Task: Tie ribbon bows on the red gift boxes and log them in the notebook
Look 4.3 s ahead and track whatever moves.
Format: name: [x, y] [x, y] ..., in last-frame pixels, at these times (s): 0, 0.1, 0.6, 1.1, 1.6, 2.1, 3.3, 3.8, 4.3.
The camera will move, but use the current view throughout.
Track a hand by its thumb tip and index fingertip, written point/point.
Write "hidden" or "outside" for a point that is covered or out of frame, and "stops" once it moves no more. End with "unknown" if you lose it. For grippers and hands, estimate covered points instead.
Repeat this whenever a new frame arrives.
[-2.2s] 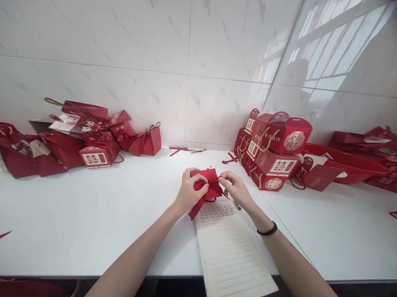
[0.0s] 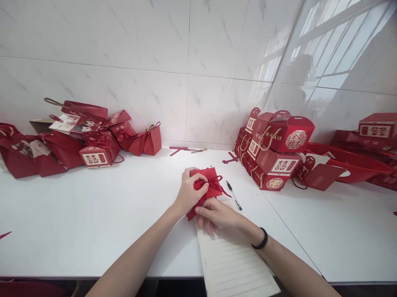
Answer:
left hand: [204, 183]/[207, 184] [204, 183]/[207, 184] [205, 185]/[207, 185] [206, 183]/[207, 183] [199, 176]/[198, 182] stops
right hand: [193, 208]/[200, 227] [192, 208]/[201, 228] [190, 217]/[201, 237] [218, 183]/[219, 177] [217, 176]/[219, 184] stops

